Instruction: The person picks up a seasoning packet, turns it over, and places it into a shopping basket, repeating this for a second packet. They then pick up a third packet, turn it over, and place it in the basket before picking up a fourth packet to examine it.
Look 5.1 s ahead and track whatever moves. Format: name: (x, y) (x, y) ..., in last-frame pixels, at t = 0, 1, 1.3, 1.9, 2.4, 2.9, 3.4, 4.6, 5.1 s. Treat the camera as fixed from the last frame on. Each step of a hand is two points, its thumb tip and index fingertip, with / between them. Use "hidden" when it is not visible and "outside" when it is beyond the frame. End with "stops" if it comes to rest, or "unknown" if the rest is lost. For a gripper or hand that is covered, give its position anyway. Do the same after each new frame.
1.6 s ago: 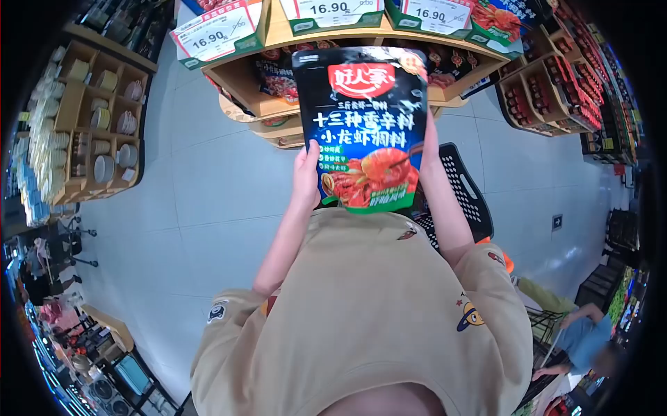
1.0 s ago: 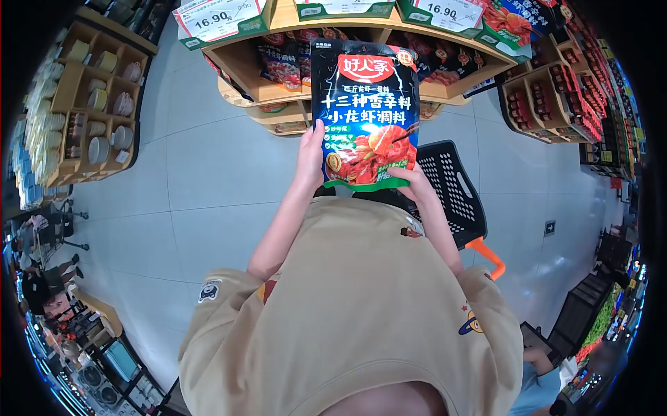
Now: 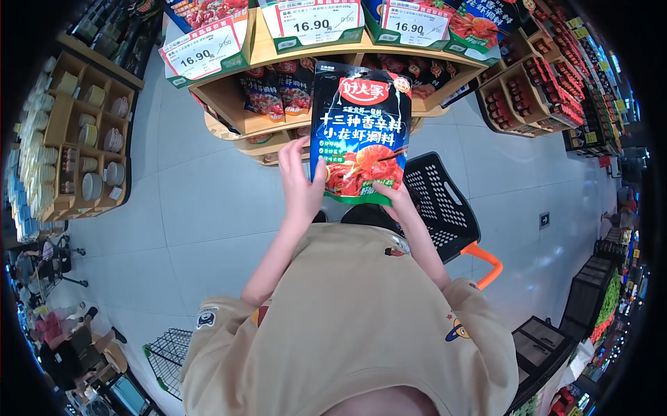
green-bottomed thirteen-spice seasoning packet: (361, 135) (328, 124) (329, 127) (328, 125) (368, 132) (410, 124) (407, 123) outside outside
right hand: (376, 183)/(375, 165) (369, 182)/(378, 151) (358, 187)/(374, 148) (355, 187)/(374, 148) (374, 178)/(371, 160) (444, 168)/(428, 151) (445, 164)/(428, 147) outside outside

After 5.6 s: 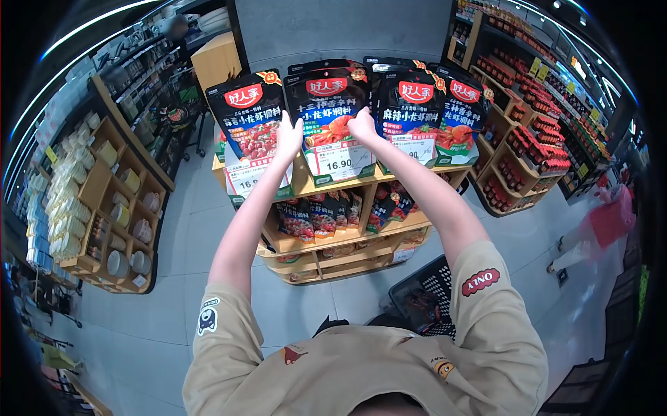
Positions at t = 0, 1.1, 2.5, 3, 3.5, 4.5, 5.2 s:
orange-bottomed garlic seasoning packet: hidden hidden (431, 297) (459, 281) (436, 238) (379, 213) (375, 211)
left hand: (299, 120)/(287, 110) (307, 349)/(307, 345) (418, 299)/(419, 300) (446, 283)/(450, 287) (414, 203)/(429, 200) (343, 226)/(359, 221) (344, 224)/(350, 221)
right hand: (352, 121)/(363, 113) (432, 351)/(441, 349) (431, 348)/(435, 343) (428, 338)/(442, 329) (438, 285)/(434, 263) (400, 258)/(398, 241) (395, 265)/(399, 251)

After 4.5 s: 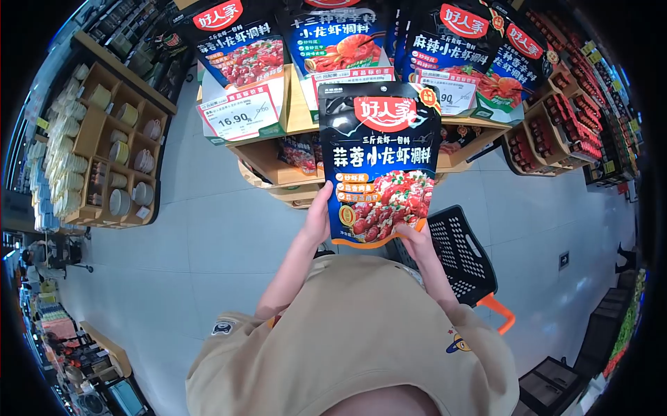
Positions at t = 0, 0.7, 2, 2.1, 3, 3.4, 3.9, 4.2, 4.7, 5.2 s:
orange-bottomed garlic seasoning packet: (380, 166) (376, 162) (289, 201) (292, 197) (286, 168) (189, 37) (229, 56) stops
left hand: (328, 181)/(353, 173) (334, 173)/(343, 169) (328, 184)/(336, 198) (324, 187)/(337, 199) (232, 187)/(228, 193) (136, 83)/(145, 85) (188, 85)/(194, 88) (174, 91)/(179, 85) (252, 227)/(253, 222) (267, 256)/(268, 256)
right hand: (400, 226)/(402, 201) (390, 237)/(400, 218) (335, 285)/(322, 271) (331, 280)/(320, 261) (326, 184)/(325, 178) (231, 30)/(232, 29) (262, 55)/(271, 58) (271, 48)/(280, 44) (365, 189)/(361, 187) (409, 301)/(406, 302)

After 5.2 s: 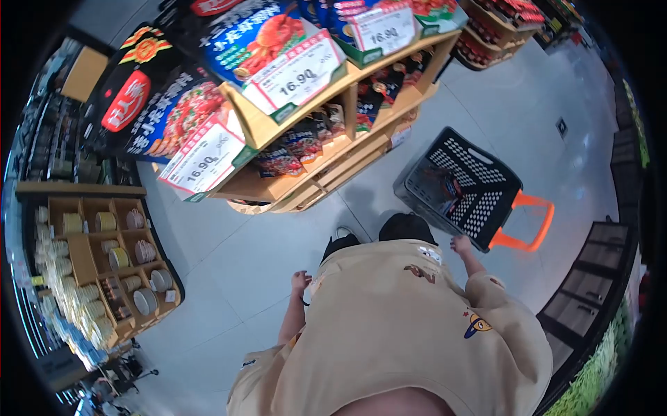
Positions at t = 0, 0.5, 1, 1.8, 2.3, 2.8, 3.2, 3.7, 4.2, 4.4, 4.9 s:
green-bottomed thirteen-spice seasoning packet: hidden (452, 201) (452, 201) (449, 190) (473, 169) (424, 167) (408, 158) (415, 153) (420, 153) (420, 153) (426, 157)
left hand: (304, 270)/(305, 270) (374, 196)/(374, 196) (421, 177)/(409, 166) (419, 172)/(413, 160) (441, 182)/(442, 182) (396, 153)/(405, 158) (370, 156)/(382, 157) (379, 153)/(393, 154) (385, 152)/(398, 154) (386, 152)/(400, 154) (395, 157)/(407, 158)
right hand: (453, 238)/(451, 240) (457, 217)/(454, 217) (459, 214)/(457, 215) (451, 198)/(451, 203) (493, 171)/(474, 170) (439, 196)/(429, 190) (429, 184)/(420, 175) (436, 180)/(425, 172) (440, 179)/(429, 172) (440, 179)/(430, 172) (449, 175)/(436, 174)

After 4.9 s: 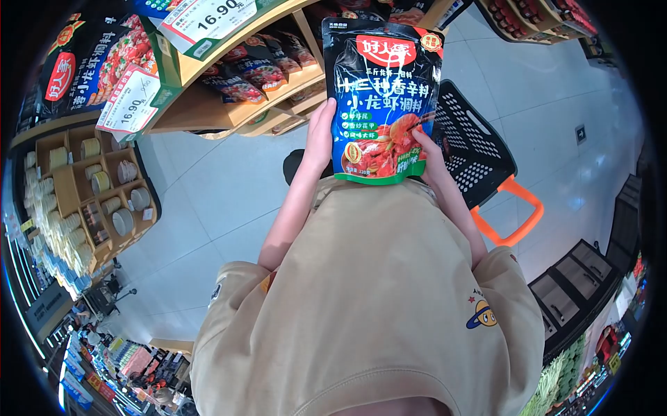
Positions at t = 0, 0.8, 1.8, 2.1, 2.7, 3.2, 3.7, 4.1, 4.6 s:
green-bottomed thirteen-spice seasoning packet: (380, 104) (386, 102) (430, 114) (372, 109) (233, 177) (266, 167) (263, 184) (263, 190) (240, 158)
right hand: (413, 133)/(400, 127) (429, 122)/(408, 118) (461, 137)/(437, 130) (408, 159)/(394, 131) (295, 211)/(283, 198) (299, 203)/(297, 182) (324, 208)/(309, 189) (319, 213)/(304, 196) (288, 166)/(300, 169)

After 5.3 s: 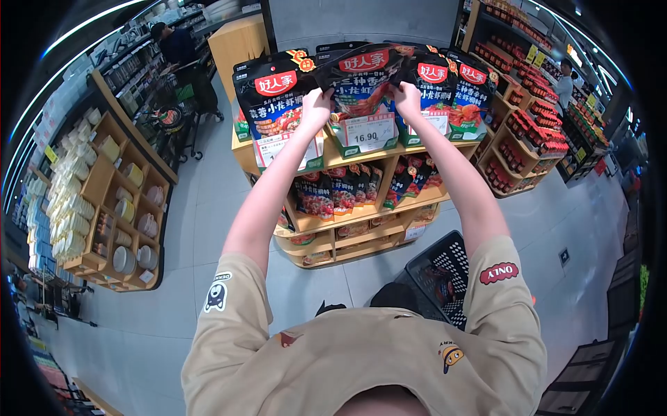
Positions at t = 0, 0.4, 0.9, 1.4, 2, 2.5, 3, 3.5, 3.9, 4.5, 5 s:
black and blue seasoning packet: hidden hidden hidden hidden hidden (461, 254) (460, 261) (454, 271) (461, 271) (480, 251) (464, 244)
black shopping basket with orange handle: (443, 279) (443, 279) (443, 279) (443, 279) (443, 279) (470, 277) (469, 279) (469, 283) (473, 278) (474, 274) (468, 275)
left hand: (332, 91)/(330, 96) (330, 103)/(328, 112) (347, 151)/(343, 127) (290, 349)/(290, 345) (357, 253)/(358, 257) (437, 268)/(436, 268) (439, 268)/(439, 261) (437, 276)/(435, 277) (446, 277)/(440, 277) (463, 263)/(456, 268) (450, 251)/(442, 258)
right hand: (391, 86)/(394, 89) (388, 102)/(394, 106) (417, 130)/(413, 121) (433, 306)/(433, 307) (496, 304)/(498, 298) (521, 309)/(523, 302) (518, 318)/(522, 313) (518, 322)/(523, 316) (520, 313)/(522, 308) (523, 312)/(525, 302) (521, 313)/(527, 302)

